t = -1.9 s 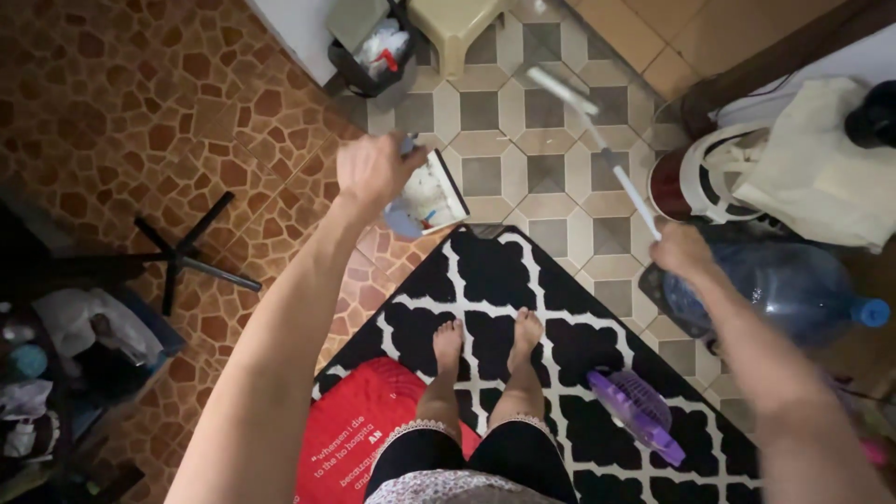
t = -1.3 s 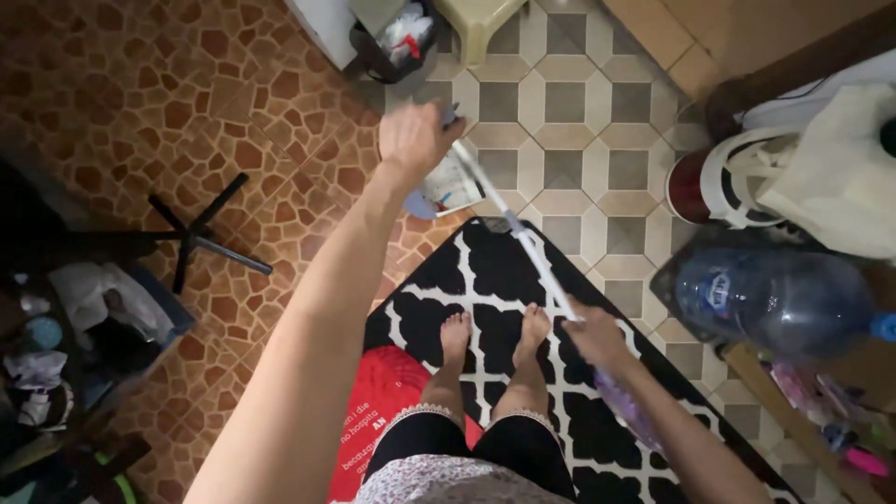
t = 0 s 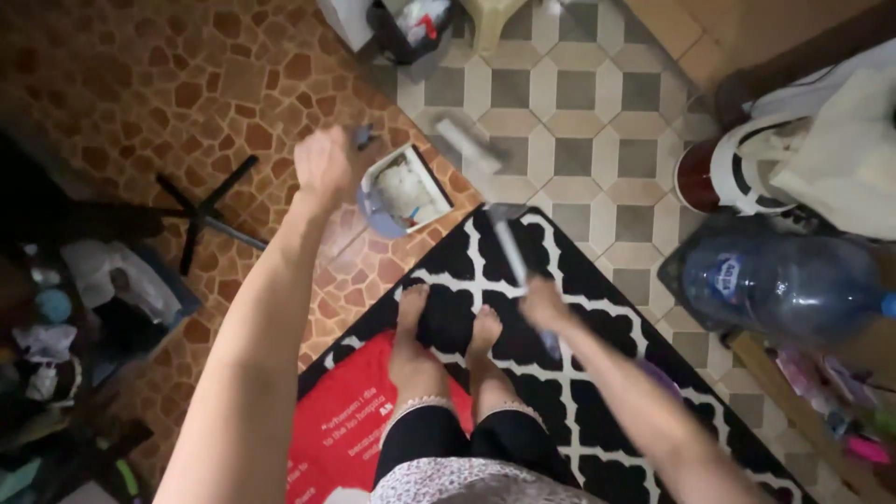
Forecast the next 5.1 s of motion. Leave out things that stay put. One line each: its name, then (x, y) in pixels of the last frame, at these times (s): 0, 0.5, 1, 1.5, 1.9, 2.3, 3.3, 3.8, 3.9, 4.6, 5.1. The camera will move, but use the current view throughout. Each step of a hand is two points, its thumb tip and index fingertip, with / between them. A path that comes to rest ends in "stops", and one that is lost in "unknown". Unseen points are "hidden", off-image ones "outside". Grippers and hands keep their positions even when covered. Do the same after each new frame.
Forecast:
white broom with blue-grey grip: (496, 218) (649, 257) (562, 246) (457, 237) (502, 182) (439, 219) (442, 171) (490, 119) (479, 109) (454, 124) (436, 156)
long-handled blue and white dustpan: (402, 192) (408, 195) (407, 197) (416, 202) (393, 205) (390, 202) (376, 215) (399, 176) (407, 183) (403, 177) (393, 176)
left hand: (385, 142)/(363, 141) (386, 166)/(364, 157) (389, 177)/(362, 169) (394, 190)/(367, 188) (354, 186)/(331, 189) (351, 173)/(329, 177) (327, 175)/(305, 191) (349, 141)/(329, 154) (353, 134)/(333, 144) (346, 128)/(329, 130) (337, 122)/(318, 135)
right hand: (529, 288)/(529, 271) (621, 331)/(623, 327) (528, 317)/(531, 317) (465, 335)/(470, 331) (522, 269)/(523, 255) (504, 295)/(500, 276) (513, 220)/(500, 210) (548, 182)/(543, 174) (531, 166)/(526, 161) (536, 182)/(528, 172) (511, 205)/(504, 195)

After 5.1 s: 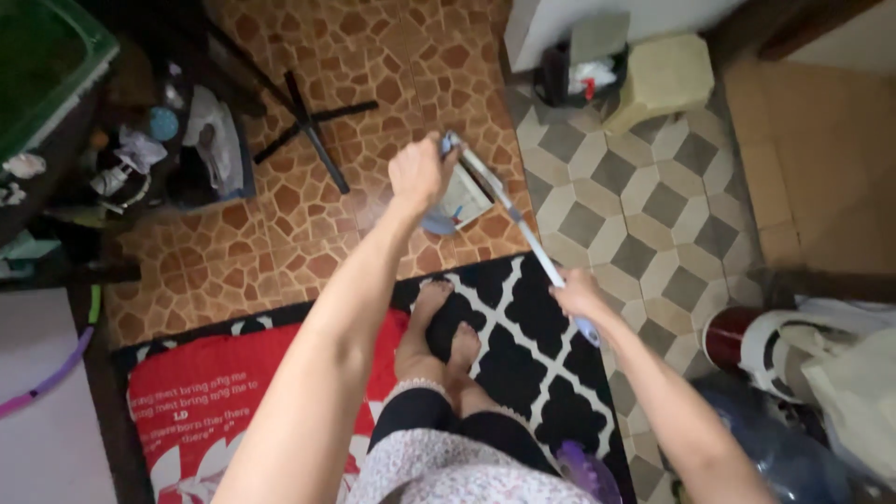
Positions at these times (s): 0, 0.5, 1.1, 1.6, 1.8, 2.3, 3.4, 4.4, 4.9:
white broom with blue-grey grip: (514, 214) (550, 214) (663, 215) (703, 148) (698, 125) (699, 120) (696, 142) (632, 150) (548, 158)
small black trash bin with grey lid: (581, 70) (581, 70) (581, 70) (581, 70) (581, 70) (579, 113) (583, 170) (571, 187) (571, 187)
left hand: (463, 149)/(440, 148) (473, 153)/(463, 112) (577, 170)/(557, 157) (575, 117)/(546, 118) (575, 105)/(557, 116) (551, 147)/(536, 142) (565, 186)/(552, 180) (449, 211)/(426, 164) (431, 201)/(417, 201)
right hand: (552, 292)/(550, 279) (584, 289)/(581, 281) (656, 190)/(653, 193) (627, 151)/(620, 153) (634, 128)/(627, 131) (640, 130)/(632, 133) (644, 153)/(643, 156) (640, 176)/(647, 185) (578, 212)/(577, 210)

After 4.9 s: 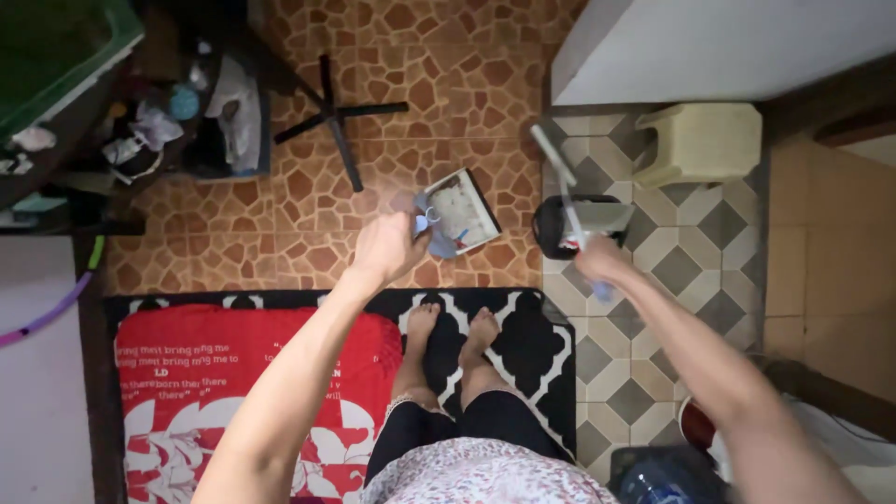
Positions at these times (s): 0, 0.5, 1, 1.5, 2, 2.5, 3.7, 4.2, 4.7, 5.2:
white broom with blue-grey grip: (566, 196) (537, 197) (504, 226) (479, 228) (728, 270) (708, 307) (704, 254) (712, 229) (689, 266) (560, 252)
long-handled blue and white dustpan: (454, 214) (415, 220) (420, 223) (410, 218) stops
small black trash bin with grey lid: (580, 225) (580, 225) (580, 225) (580, 225) (580, 225) (580, 225) (619, 179) (648, 114) (599, 125) (599, 125)
left hand: (426, 234)/(414, 229) (396, 237)/(381, 230) (386, 232)/(373, 224) (389, 235)/(376, 187) (532, 257)/(528, 219) (543, 262)/(521, 247) (578, 210)/(563, 200) (607, 143)/(597, 142) (575, 207)/(557, 183) (510, 225)/(508, 192)
right hand: (584, 259)/(583, 255) (542, 269)/(546, 268) (550, 311)/(547, 300) (527, 321)/(530, 313) (721, 459)/(736, 453) (599, 297)/(587, 301) (617, 238)/(609, 246) (628, 208)/(621, 216) (614, 268)/(607, 274) (531, 291)/(528, 296)

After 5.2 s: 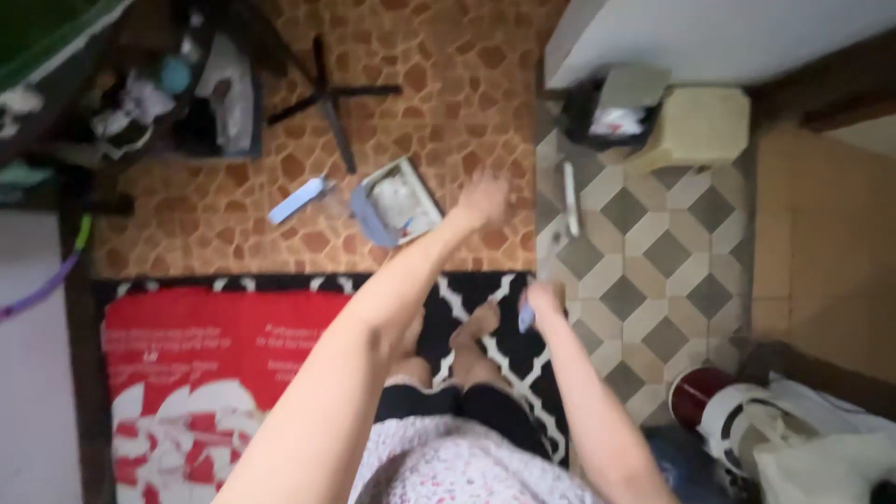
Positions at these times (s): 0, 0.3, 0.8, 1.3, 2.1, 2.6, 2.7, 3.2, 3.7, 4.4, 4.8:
white broom with blue-grey grip: (559, 242) (489, 208) (459, 207) (372, 227) (279, 246) (533, 274) (520, 275) (491, 231) (579, 313) (645, 276) (718, 329)
long-handled blue and white dustpan: (393, 203) (393, 203) (390, 218) (279, 190) (270, 137) (369, 139) (385, 137) (461, 149) (511, 180) (555, 198) (592, 202)
left hand: (506, 212)/(504, 178) (397, 183)/(400, 133) (351, 192)/(349, 187) (84, 222)/(73, 236) (101, 217)/(95, 221) (226, 221)/(214, 232) (255, 224)/(242, 236) (361, 231)/(338, 249) (414, 259)/(386, 263) (469, 256)/(452, 248) (569, 242)/(550, 233)
right hand: (528, 283)/(525, 289) (494, 231)/(491, 233) (502, 258)/(502, 268) (440, 245)/(440, 256) (337, 268)/(345, 276) (560, 343)/(565, 352) (541, 356)/(545, 361) (517, 294)/(521, 302) (563, 403)/(565, 411) (620, 356)/(612, 365) (672, 387)/(669, 390)

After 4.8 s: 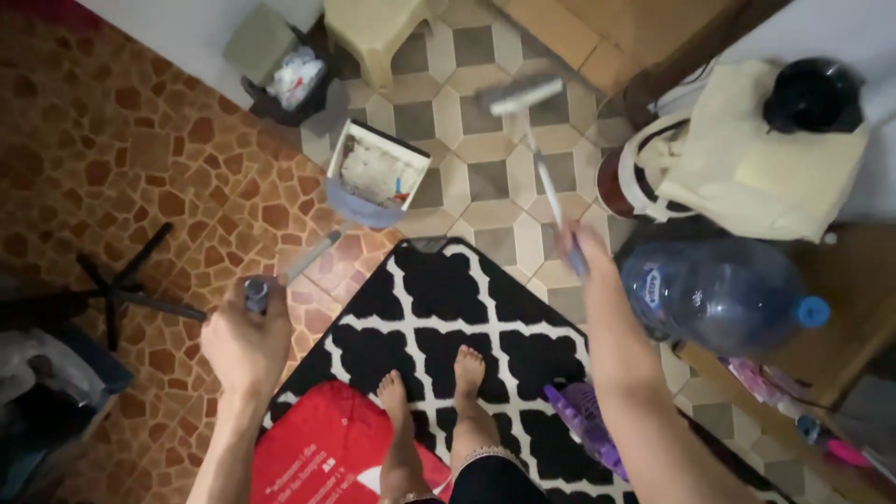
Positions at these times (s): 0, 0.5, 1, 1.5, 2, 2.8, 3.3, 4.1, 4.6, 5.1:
white broom with blue-grey grip: (539, 160) (578, 129) (514, 217) (540, 250) (523, 234) (495, 216) (511, 236) (462, 248) (384, 218) (439, 152)
long-handled blue and white dustpan: (374, 175) (393, 136) (376, 154) (378, 157) (386, 166) (386, 186) (365, 204) (351, 230) (336, 211) (336, 211)
left hand: (276, 279)/(264, 285) (281, 183)/(268, 184) (294, 159)/(271, 157) (330, 152)/(312, 145) (355, 160)/(346, 152) (381, 170)/(378, 162) (356, 183)/(352, 173) (342, 211)/(341, 202) (330, 192)/(332, 141) (450, 202)/(451, 206)
right hand: (561, 229)/(559, 234) (584, 226)/(594, 223) (506, 310)/(516, 294) (500, 306)/(504, 313) (498, 304)/(501, 304) (479, 293)/(482, 289) (507, 324)/(512, 321) (461, 315)/(462, 315) (418, 301)/(421, 304) (437, 254)/(422, 263)

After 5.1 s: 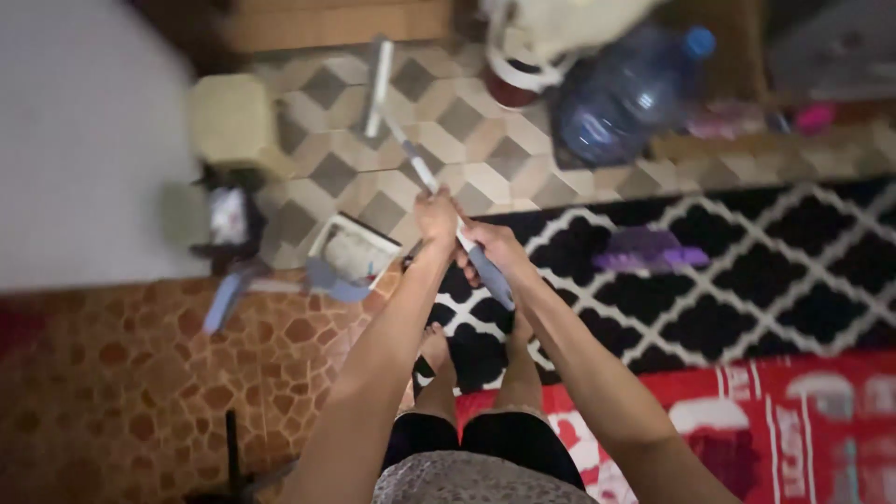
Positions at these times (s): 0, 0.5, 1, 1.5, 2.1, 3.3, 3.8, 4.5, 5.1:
white broom with blue-grey grip: (410, 150) (436, 159) (455, 201) (454, 192) (461, 154) (460, 105) (583, 163) (568, 251) (413, 267)
small purple fan: (647, 251) (647, 251) (644, 204) (638, 234) (562, 162) (563, 154) stops
left hand: (444, 187)/(446, 190) (484, 213)/(462, 208) (509, 241)/(487, 240) (510, 236)/(504, 242) (520, 202)/(495, 198) (519, 140)/(495, 142) (568, 195)/(550, 184) (488, 268)/(472, 253) (337, 281)/(320, 268)
right hand: (467, 229)/(460, 244) (610, 283)/(629, 262) (633, 262)/(625, 236) (638, 264)/(635, 251) (583, 198)/(576, 181) (575, 144)/(560, 166) (692, 228)/(693, 229) (605, 301)/(617, 305) (492, 295)/(505, 296)

